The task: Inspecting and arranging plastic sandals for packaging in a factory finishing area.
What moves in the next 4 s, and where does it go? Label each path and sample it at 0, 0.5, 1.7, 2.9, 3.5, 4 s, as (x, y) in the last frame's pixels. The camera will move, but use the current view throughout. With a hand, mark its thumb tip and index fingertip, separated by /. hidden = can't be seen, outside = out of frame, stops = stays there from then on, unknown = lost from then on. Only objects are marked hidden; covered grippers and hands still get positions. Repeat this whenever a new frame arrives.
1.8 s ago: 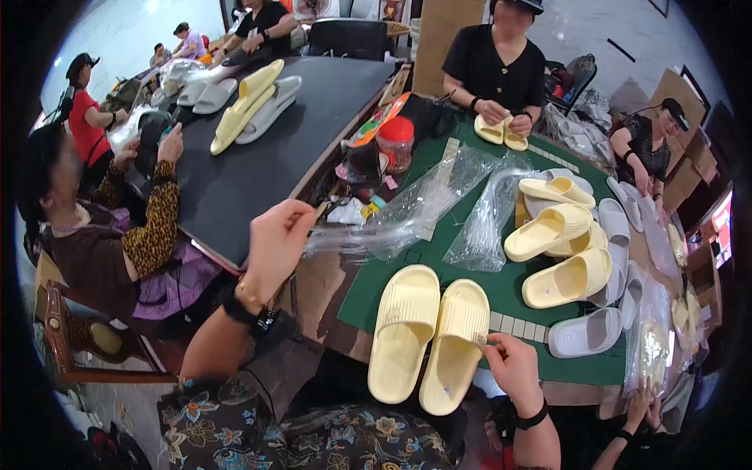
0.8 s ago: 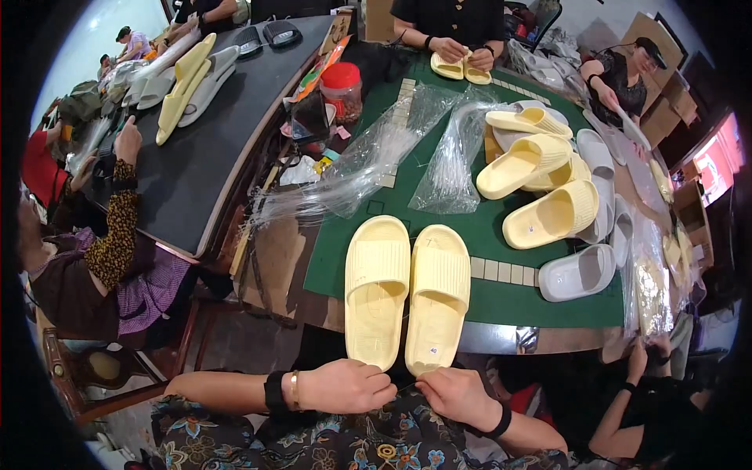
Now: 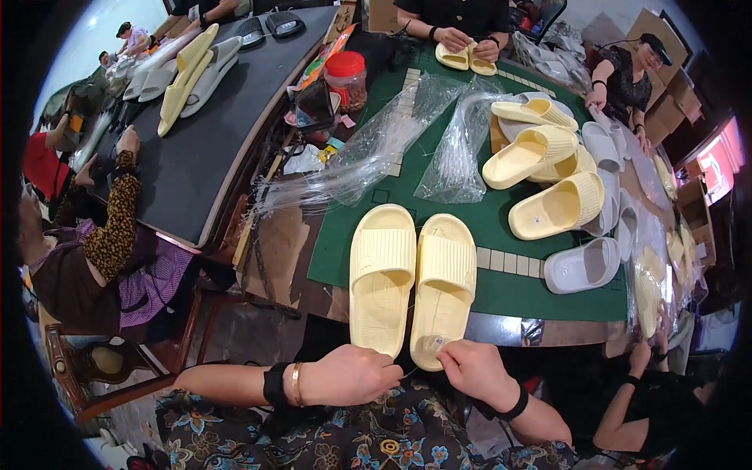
thin clear plastic tie: (414, 370) (419, 372) (432, 289) (425, 218) (422, 223) (421, 225)
left hand: (388, 386)/(386, 376) (380, 405)/(384, 396) (389, 291)/(392, 281) (416, 217)/(415, 214) (413, 219)/(414, 220) (413, 221)/(412, 223)
right hand: (440, 358)/(449, 359) (436, 365)/(445, 365) (468, 308)/(465, 299) (432, 228)/(434, 227) (429, 231)/(430, 228) (428, 233)/(428, 230)

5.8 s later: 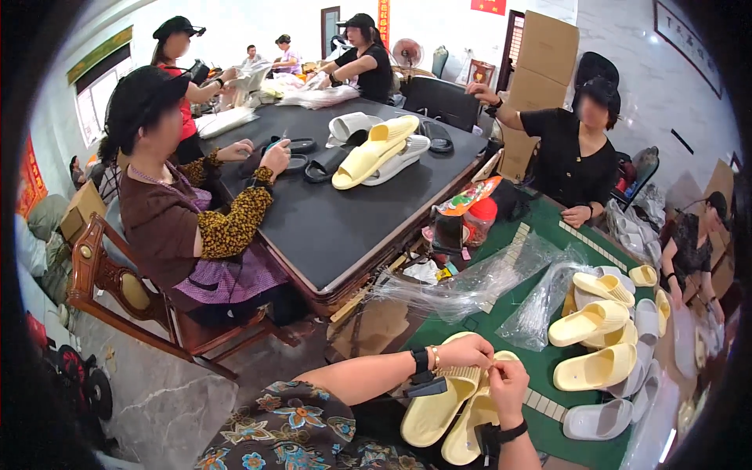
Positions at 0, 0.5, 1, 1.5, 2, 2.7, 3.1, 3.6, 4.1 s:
yellow slide sandal: (437, 405) (437, 405) (448, 387) (452, 380) (613, 343) stops
yellow slide sandal: (474, 423) (474, 423) (494, 399) (508, 387) (606, 393) stops
yellow slide sandal: (363, 163) (363, 163) (363, 163) (342, 158) (418, 216) (498, 398) (478, 383) (455, 379) (447, 379)
yellow slide sandal: (392, 133) (392, 133) (392, 133) (380, 130) (494, 245) (567, 370) (555, 377) (496, 397) (487, 393)
left hand: (488, 365)/(483, 367) (486, 345)/(485, 339) (334, 188)/(335, 196) (318, 177)/(324, 179) (343, 207)/(352, 206) (448, 401)/(464, 364) (434, 392)/(439, 383) (454, 347)/(451, 328) (443, 380)/(449, 351)
right hand: (492, 368)/(494, 367) (504, 366)/(506, 363) (459, 420)/(469, 427) (486, 390)/(487, 407) (583, 352)/(588, 344) (581, 374)/(574, 365) (575, 391)/(567, 378) (528, 387)/(531, 377) (499, 403)/(517, 382)

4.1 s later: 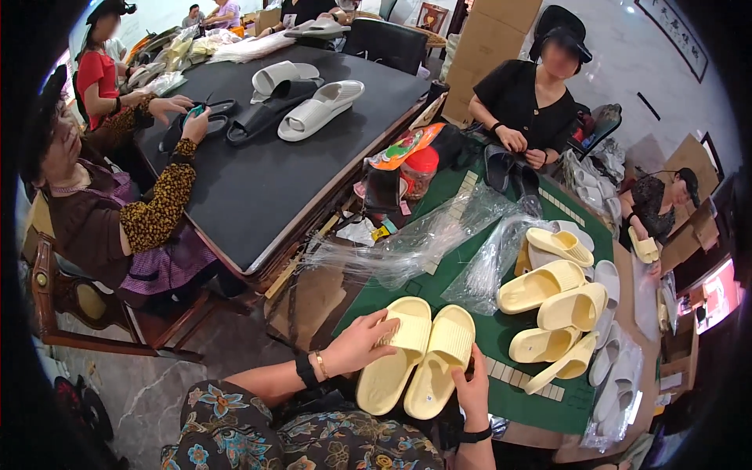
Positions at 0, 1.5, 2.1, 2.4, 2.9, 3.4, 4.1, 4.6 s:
thin clear plastic tie: hidden (395, 318) (398, 385) (383, 412) (410, 376) (408, 388) (422, 367) (420, 362)
left hand: (392, 352)/(396, 320) (373, 319)/(379, 314) (357, 374)/(369, 369) (356, 388)/(373, 385) (378, 372)/(396, 363) (383, 395)/(399, 385) (389, 376)/(405, 362) (398, 368)/(409, 356)
right hand: (455, 369)/(472, 347) (462, 372)/(479, 350) (424, 407)/(430, 405) (388, 435)/(396, 435) (423, 397)/(427, 397) (422, 392)/(431, 394) (434, 381)/(441, 362) (426, 385)/(432, 368)

